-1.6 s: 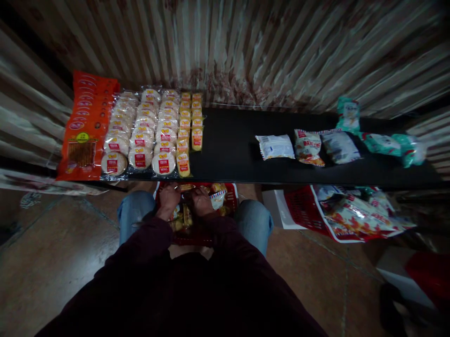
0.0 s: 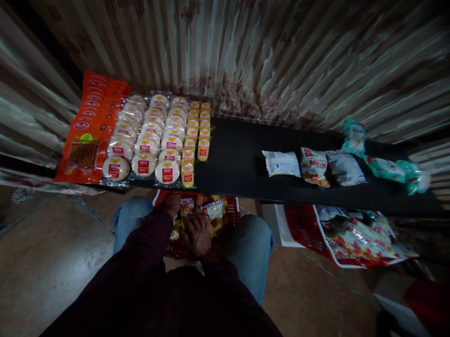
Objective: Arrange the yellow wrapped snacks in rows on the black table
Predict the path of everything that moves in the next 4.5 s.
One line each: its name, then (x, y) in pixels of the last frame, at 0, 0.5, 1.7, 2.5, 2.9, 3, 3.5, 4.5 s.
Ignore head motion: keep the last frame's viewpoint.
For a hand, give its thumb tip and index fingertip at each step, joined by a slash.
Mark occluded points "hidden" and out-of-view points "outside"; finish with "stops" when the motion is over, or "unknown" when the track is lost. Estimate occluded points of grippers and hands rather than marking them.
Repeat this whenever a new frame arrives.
left hand: (180, 198)/(180, 201) (176, 201)/(175, 202) (197, 243)/(203, 241) (195, 228)/(199, 214) (194, 231)/(199, 217) (194, 231)/(199, 218) (200, 227)/(200, 216) (198, 225)/(196, 216)

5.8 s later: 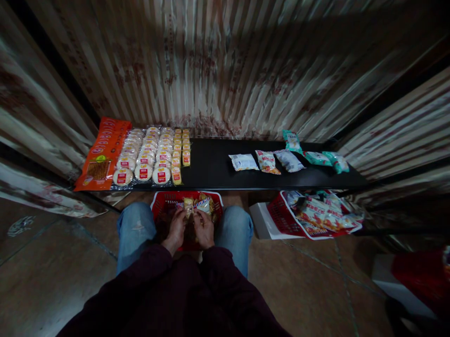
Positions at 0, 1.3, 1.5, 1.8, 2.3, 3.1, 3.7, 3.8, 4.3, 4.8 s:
small yellow wrapped snack with red label: (188, 205) (197, 202) (198, 197) (198, 187) (196, 175) (190, 166) (187, 165) stops
left hand: (187, 212)/(186, 208) (192, 212)/(193, 205) (191, 208)/(194, 200) (191, 200)/(194, 191) (189, 190)/(192, 180) (190, 182)/(192, 173) (192, 176)/(193, 171) stops

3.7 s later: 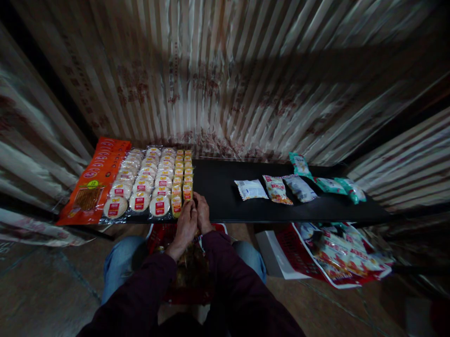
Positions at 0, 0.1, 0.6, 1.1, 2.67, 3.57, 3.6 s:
left hand: (194, 209)/(195, 201) (193, 209)/(195, 201) (193, 208)/(194, 201) (194, 210)/(196, 202) (174, 267)/(176, 247) (181, 264)/(181, 251) (181, 264)/(181, 251)
right hand: (193, 202)/(190, 193) (193, 202)/(190, 193) (195, 203)/(195, 188) (196, 205)/(194, 191) (182, 263)/(178, 249) (189, 258)/(188, 248) (189, 258)/(188, 248)

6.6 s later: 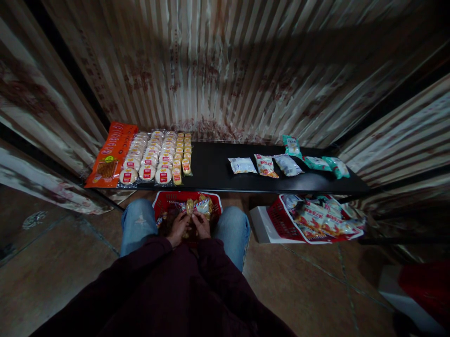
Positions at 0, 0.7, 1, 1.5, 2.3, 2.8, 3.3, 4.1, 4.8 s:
small yellow wrapped snack with red label: (190, 208) (187, 214) (187, 213) (186, 213) (192, 207) (193, 205) (194, 181) (189, 172) (188, 173)
left hand: (191, 215)/(189, 215) (186, 215)/(187, 216) (186, 214)/(188, 216) (185, 216)/(187, 216) (186, 217)/(189, 210) (187, 216)/(190, 208) (187, 196)/(189, 186) (188, 188)/(192, 178) (180, 191)/(185, 181)
right hand: (193, 216)/(193, 215) (194, 216)/(193, 215) (193, 217)/(192, 215) (193, 216)/(191, 214) (192, 217)/(193, 212) (194, 212)/(197, 203) (194, 189)/(197, 180) (192, 177)/(193, 172) (189, 178)/(192, 171)

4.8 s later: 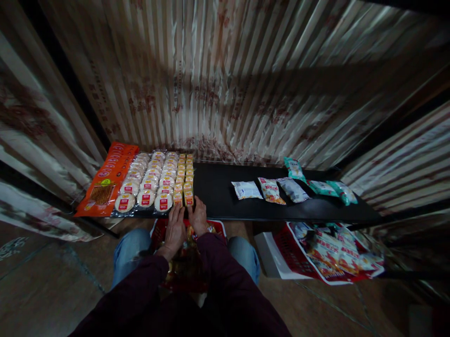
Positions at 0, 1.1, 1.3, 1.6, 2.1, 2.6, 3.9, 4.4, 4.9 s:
left hand: (181, 221)/(186, 209) (177, 223)/(185, 213) (177, 232)/(186, 222) (180, 260)/(188, 251) (183, 261)/(185, 247) (188, 247)/(186, 238) (178, 243)/(180, 242) (178, 248)/(176, 238) (186, 258)/(185, 247)
right hand: (191, 205)/(194, 196) (190, 208)/(196, 198) (194, 213)/(197, 204) (194, 248)/(192, 241) (192, 255)/(188, 243) (190, 251)/(190, 242) (191, 252)/(189, 244) (194, 249)/(194, 244) (193, 250)/(193, 241)

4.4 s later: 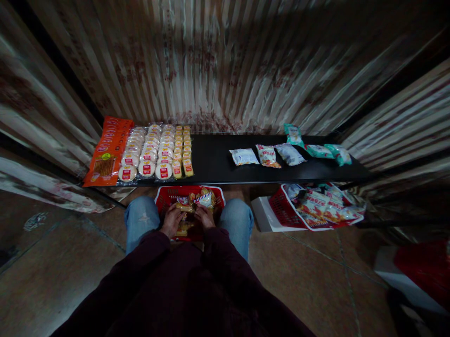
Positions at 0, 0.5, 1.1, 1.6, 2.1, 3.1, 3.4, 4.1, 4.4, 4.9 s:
left hand: (181, 209)/(180, 202) (190, 216)/(187, 208) (191, 216)/(190, 208) (193, 214)/(191, 206) (195, 215)/(193, 207) (188, 215)/(188, 210) (186, 213)/(186, 209) (190, 215)/(189, 206) (191, 215)/(188, 207) (191, 214)/(191, 206)

